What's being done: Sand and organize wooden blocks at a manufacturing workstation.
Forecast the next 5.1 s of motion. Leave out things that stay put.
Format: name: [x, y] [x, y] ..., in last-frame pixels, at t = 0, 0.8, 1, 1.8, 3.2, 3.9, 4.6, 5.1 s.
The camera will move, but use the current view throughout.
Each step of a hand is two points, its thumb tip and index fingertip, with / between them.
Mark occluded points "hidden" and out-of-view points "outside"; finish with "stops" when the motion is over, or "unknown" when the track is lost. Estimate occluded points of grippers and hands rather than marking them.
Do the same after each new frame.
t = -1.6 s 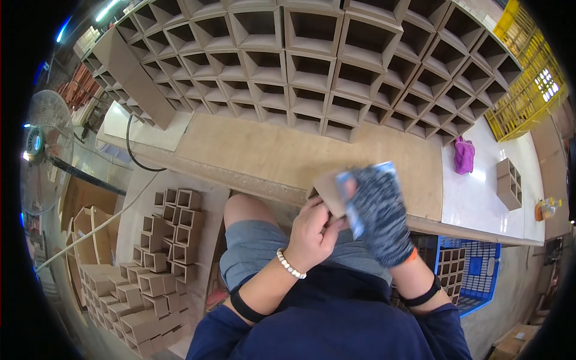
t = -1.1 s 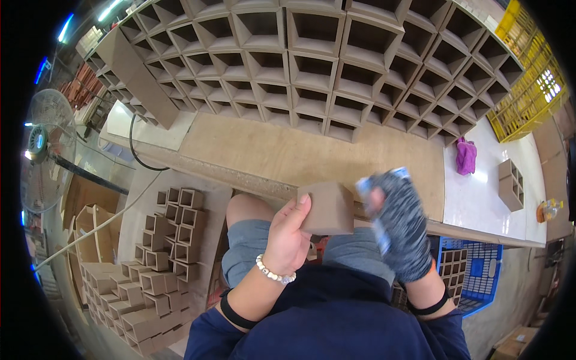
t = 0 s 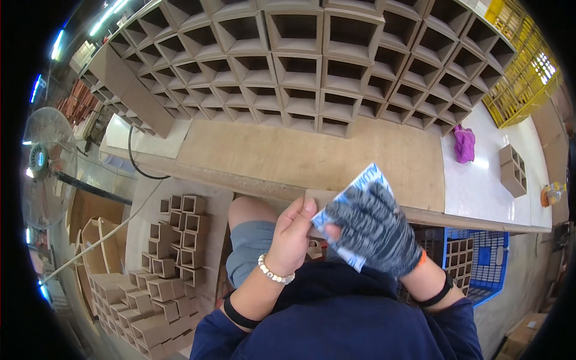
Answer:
hollow square wooden block: [322, 212] [337, 220] [328, 213] [333, 227] [330, 212] [335, 225] [324, 220] [332, 225]
blue and white sandpaper sheet: [353, 212] [369, 192] [378, 197] [376, 177] [361, 197] [381, 174] [367, 191] [381, 176]
left hand: [305, 201]/[326, 205] [310, 198]/[336, 188] [312, 200]/[325, 193] [305, 203]/[329, 204] [291, 187]/[334, 182] [314, 199]/[329, 203] [310, 199]/[322, 210] [311, 197]/[324, 208]
right hand: [347, 236]/[328, 227] [366, 197]/[359, 170] [373, 200]/[369, 169] [360, 194]/[352, 173] [370, 201]/[366, 158] [369, 187]/[360, 164] [357, 207]/[345, 184] [375, 181]/[367, 160]

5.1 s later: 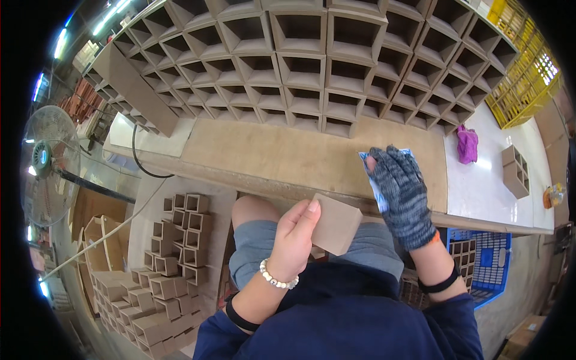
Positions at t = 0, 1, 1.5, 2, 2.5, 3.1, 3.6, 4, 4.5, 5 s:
hollow square wooden block: [335, 224] [337, 214] [320, 214] [317, 211] [322, 220] [329, 224] [328, 229] [323, 236] [307, 231] [323, 187]
blue and white sandpaper sheet: [383, 176] [397, 181] [363, 209] [342, 227] [353, 210] [380, 179] [378, 181] [377, 181] [396, 170] [411, 147]
left hand: [313, 196]/[326, 208] [303, 200]/[331, 194] [294, 197]/[320, 192] [295, 199]/[309, 202] [301, 204]/[315, 206] [302, 200]/[317, 203] [302, 203]/[320, 202] [296, 205]/[317, 204] [278, 198]/[304, 196] [331, 213]/[327, 205]
right hand: [377, 181]/[370, 160] [402, 191]/[392, 155] [360, 226]/[347, 198] [340, 255]/[318, 241] [346, 223]/[331, 207] [373, 183]/[367, 162] [374, 182]/[366, 166] [369, 190]/[363, 169] [398, 173]/[392, 149] [412, 150]/[413, 125]

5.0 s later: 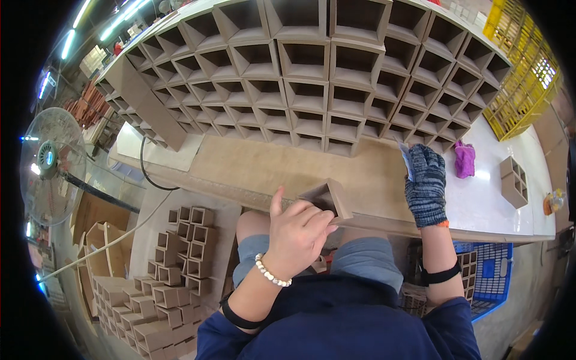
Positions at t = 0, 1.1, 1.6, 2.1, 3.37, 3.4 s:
hollow square wooden block: [326, 203] [377, 209] [503, 165] hidden hidden hidden
blue and white sandpaper sheet: [409, 164] [392, 181] stops
left hand: [333, 228]/[329, 220] [359, 240]/[356, 232] [282, 209]/[277, 200] [173, 227]/[162, 225] [182, 210]/[182, 215] [183, 210]/[183, 217]
right hand: [411, 167]/[411, 143] [398, 230]/[394, 212] [505, 170]/[511, 158] [462, 165]/[466, 143] [404, 195]/[412, 174] [404, 196]/[412, 174]

